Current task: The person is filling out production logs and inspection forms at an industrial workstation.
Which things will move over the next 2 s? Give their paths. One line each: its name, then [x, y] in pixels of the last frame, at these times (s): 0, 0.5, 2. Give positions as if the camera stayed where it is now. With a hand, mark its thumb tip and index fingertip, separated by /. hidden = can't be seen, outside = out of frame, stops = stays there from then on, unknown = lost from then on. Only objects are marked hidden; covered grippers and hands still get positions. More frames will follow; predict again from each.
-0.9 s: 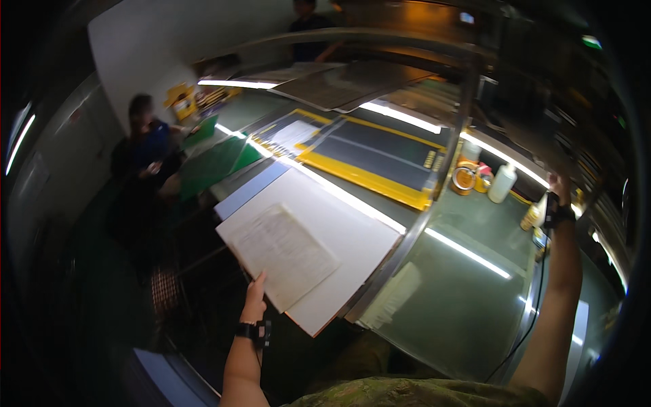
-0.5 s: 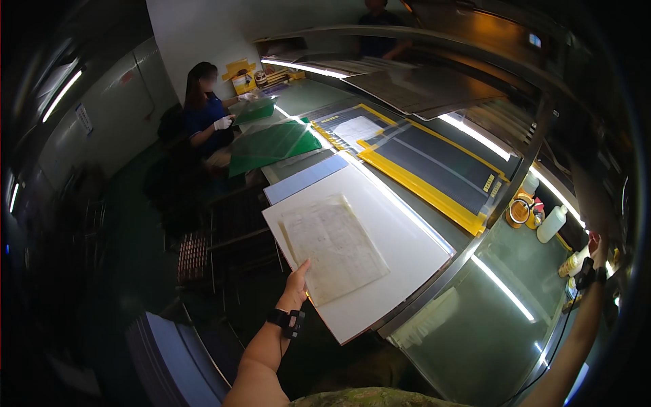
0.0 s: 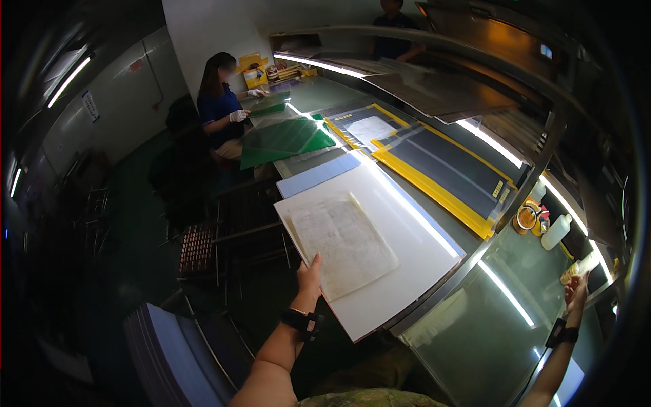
left hand: [319, 253]/[318, 253] [320, 244]/[309, 239] [322, 282]/[328, 276]
right hand: [587, 270]/[576, 278] [570, 300]/[560, 306] outside

